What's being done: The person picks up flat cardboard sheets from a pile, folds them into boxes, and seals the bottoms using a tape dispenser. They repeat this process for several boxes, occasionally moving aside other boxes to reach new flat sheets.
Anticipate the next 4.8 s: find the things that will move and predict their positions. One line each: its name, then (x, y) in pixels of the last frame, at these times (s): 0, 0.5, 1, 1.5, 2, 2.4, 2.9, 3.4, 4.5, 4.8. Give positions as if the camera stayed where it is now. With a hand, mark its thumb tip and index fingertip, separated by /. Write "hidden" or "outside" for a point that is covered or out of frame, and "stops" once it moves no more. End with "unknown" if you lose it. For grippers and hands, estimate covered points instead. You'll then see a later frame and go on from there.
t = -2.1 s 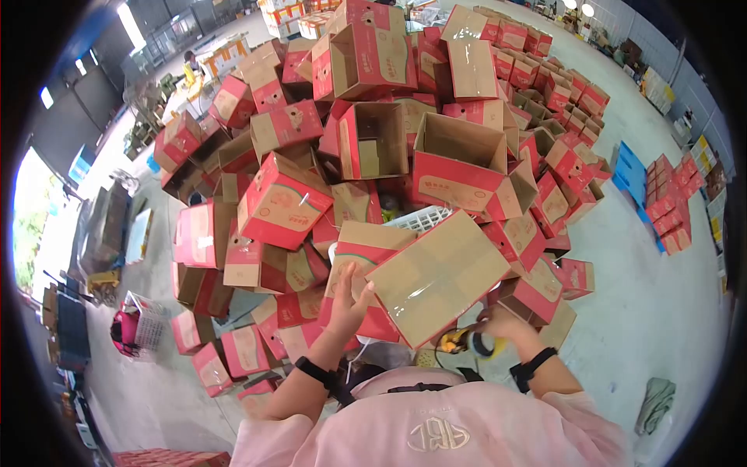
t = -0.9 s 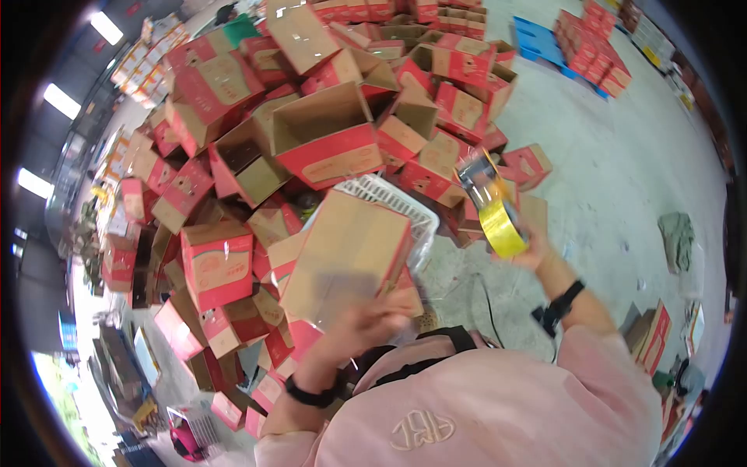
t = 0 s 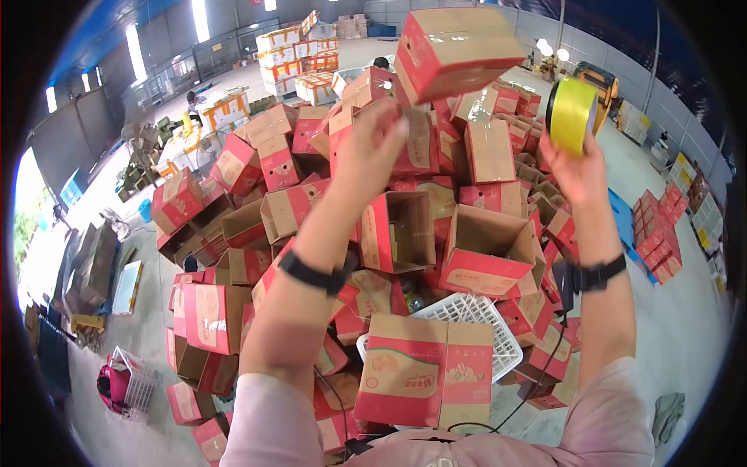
yellow tape dispenser: (574, 114) (505, 378) (496, 384) (501, 384) (495, 388) (514, 342) (455, 331) (534, 295) (481, 369) (485, 362)
red and tan cardboard box: (458, 53) (479, 98) stops
red and tan cardboard box: (425, 374) (428, 371) (433, 370) (450, 360) (478, 374) (480, 365) (500, 387) (497, 370) (445, 380) (439, 385)
left hand: (404, 129)/(391, 108) (385, 387)/(369, 370) (385, 376)/(362, 365) (383, 374)/(384, 360) (401, 332)/(388, 311) (398, 347)/(387, 315) (468, 396)/(474, 378) (518, 408)/(536, 382) (426, 352)/(410, 339) (462, 418)/(463, 379)
right hand: (579, 129)/(559, 119) (500, 390)/(497, 385) (498, 390)/(494, 388) (506, 387)/(503, 385) (504, 416)/(508, 380) (517, 357)/(520, 334) (466, 349)/(464, 319) (543, 304)/(548, 284) (501, 387)/(507, 356) (507, 361)/(509, 337)

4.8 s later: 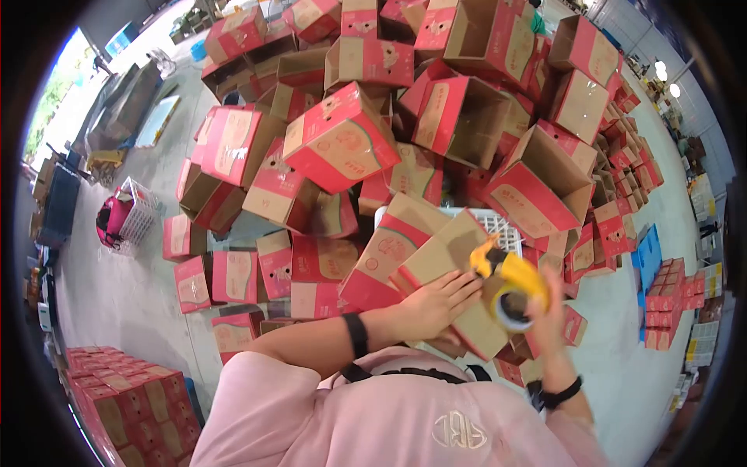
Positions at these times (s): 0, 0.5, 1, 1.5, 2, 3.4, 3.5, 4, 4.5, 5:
yellow tape dispenser: (509, 286) (406, 221) (508, 291) (507, 332) (491, 194) (618, 194) (550, 240) (489, 322) (529, 321) (534, 293)
red and tan cardboard box: (455, 286) (475, 304) (464, 288) (459, 263) (483, 301) (521, 32) (539, 87) stops
red and tan cardboard box: (388, 257) (388, 257) (388, 257) (388, 257) (388, 257) (388, 257) (436, 275) (428, 278) (435, 296) (472, 284)
left hand: (457, 337)/(481, 292) (455, 338)/(476, 289) (453, 329)/(469, 303) (451, 281)/(453, 246) (445, 354)/(464, 318) (482, 210)/(478, 180) (410, 247)/(403, 221) (381, 256)/(370, 237) (377, 258)/(388, 246) (425, 225)/(414, 187)
right hand: (532, 297)/(543, 273) (377, 202)/(395, 194) (522, 312)/(529, 283) (500, 337)/(508, 321) (474, 170)/(492, 172) (605, 222)/(612, 202) (545, 264)/(547, 249) (490, 329)/(491, 324) (528, 331)/(526, 326) (535, 313)/(542, 287)

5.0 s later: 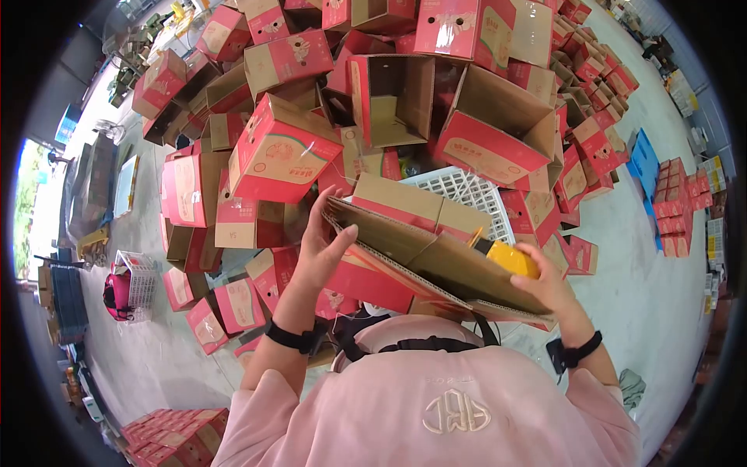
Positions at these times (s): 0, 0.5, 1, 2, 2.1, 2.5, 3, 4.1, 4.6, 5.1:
yellow tape dispenser: (507, 258) (418, 195) (496, 173) (506, 213) (446, 263) (416, 173) (325, 228) (501, 243) (373, 201) (497, 302)
red and tan cardboard box: (432, 266) (435, 274) (426, 263) (417, 246) (419, 244) (440, 238) (455, 236) (431, 238) (445, 256) (463, 242)
left hand: (351, 227)/(331, 189) (399, 283)/(406, 258) (484, 309)/(514, 279) (362, 225)/(355, 205) (375, 241)/(361, 214) (414, 301)/(417, 264) (419, 311)/(418, 270) (366, 294)/(354, 261) (409, 314)/(418, 286) (422, 319)/(430, 284)
right hand: (511, 282)/(516, 247) (434, 220)/(432, 180) (515, 180)/(518, 153) (526, 251)/(537, 195) (482, 283)/(491, 243) (440, 165)/(443, 145) (302, 228)/(313, 208) (496, 245)/(503, 238) (344, 191)/(359, 179) (500, 311)/(503, 287)

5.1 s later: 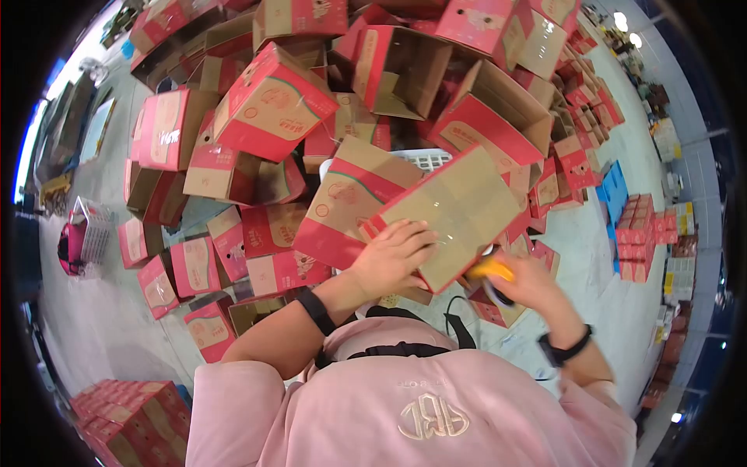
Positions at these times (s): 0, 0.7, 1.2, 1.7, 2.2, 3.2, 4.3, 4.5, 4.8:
yellow tape dispenser: (490, 274) (528, 287) (485, 258) (465, 261) (473, 257) (429, 131) (483, 182) (495, 172) (482, 213)
red and tan cardboard box: (449, 218) (555, 227) (594, 219) stops
red and tan cardboard box: (348, 204) (348, 204) (369, 220) (374, 221) (395, 266) (422, 240) (406, 228) (419, 220) (420, 223)
left hand: (418, 281)/(434, 244) (553, 325)/(581, 303) (339, 236)/(328, 214) (331, 204)/(338, 194) (371, 170)/(362, 141) (433, 239)/(443, 226) (380, 183)/(370, 155) (399, 169)/(393, 154) (419, 192)/(414, 156)
right hand: (493, 282)/(496, 261) (547, 272)/(540, 267) (485, 270)/(481, 263) (466, 270)/(463, 266) (481, 284)/(484, 256) (438, 154)/(441, 122) (499, 187)/(493, 173) (517, 177)/(512, 159) (495, 244)/(511, 205)

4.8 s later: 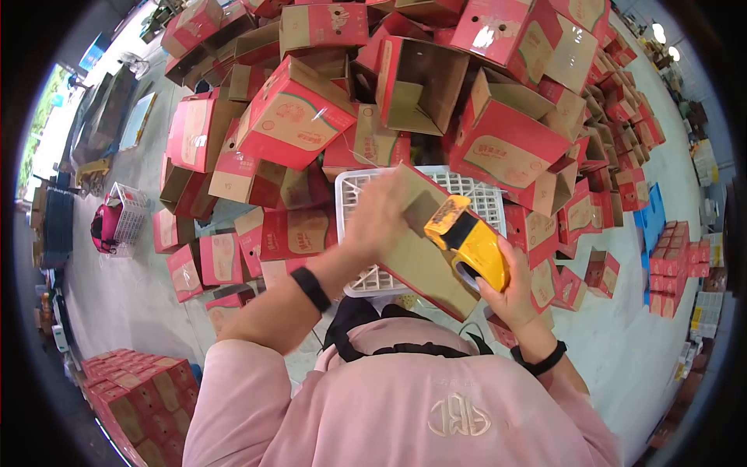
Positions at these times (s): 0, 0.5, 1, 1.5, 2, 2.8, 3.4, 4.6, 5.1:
yellow tape dispenser: (469, 245) (348, 139) (365, 193) (510, 327) (516, 195) (510, 281) hidden (402, 245) (391, 238)
red and tan cardboard box: (426, 243) (411, 239) (409, 250) (437, 248) (422, 248) (430, 238) (497, 260) hidden hidden
red and tan cardboard box: (245, 172) (245, 172) (245, 172) (245, 172) (245, 172) (245, 172) (245, 172) (246, 164) (226, 194)
left hand: (409, 217)/(404, 180) (421, 293)/(435, 246) (419, 292)/(435, 253) (419, 294)/(429, 264) (374, 309)/(388, 272) (416, 306)/(430, 269) (514, 317)/(525, 263) (218, 179)/(221, 187) (198, 208)/(203, 205)
right hand: (481, 280)/(502, 240) (336, 122)/(353, 110) (372, 190)/(380, 167) (522, 337)/(525, 311) (511, 185)/(520, 172) (512, 283)/(519, 260) (477, 289)/(481, 271) (411, 250)/(433, 235) (348, 234)/(358, 212)

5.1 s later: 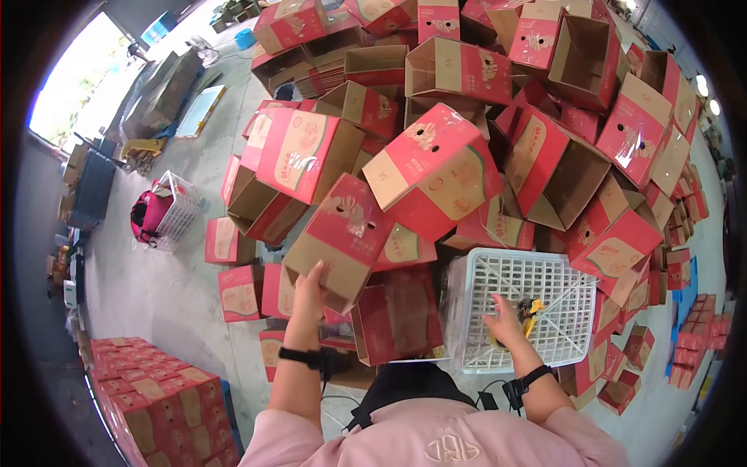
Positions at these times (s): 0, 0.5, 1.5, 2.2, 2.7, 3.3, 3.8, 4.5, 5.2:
red and tan cardboard box: (338, 242) (293, 285) (279, 245) stops
red and tan cardboard box: (397, 315) (397, 315) (387, 308) (342, 307) (307, 304) (295, 314) (293, 299) (299, 249) (313, 258)
red and tan cardboard box: hidden hidden hidden (375, 254) (375, 254) (382, 284) (337, 222) (483, 110) (480, 105)
left hand: (319, 263)/(321, 258) (275, 290)/(278, 286) (347, 326)/(347, 325) (312, 312)/(314, 312) (272, 324)/(273, 320) (266, 338)/(267, 335) (269, 311)/(272, 311) (281, 262)/(282, 266) (333, 265)/(331, 259)
right hand: (483, 318)/(494, 296) (465, 299)/(475, 279) (432, 311)/(444, 306) (386, 314)/(390, 310) (397, 327)/(397, 320) (428, 286)/(434, 284) (384, 303)/(390, 307) (496, 191)/(494, 204) (471, 160)/(477, 154)

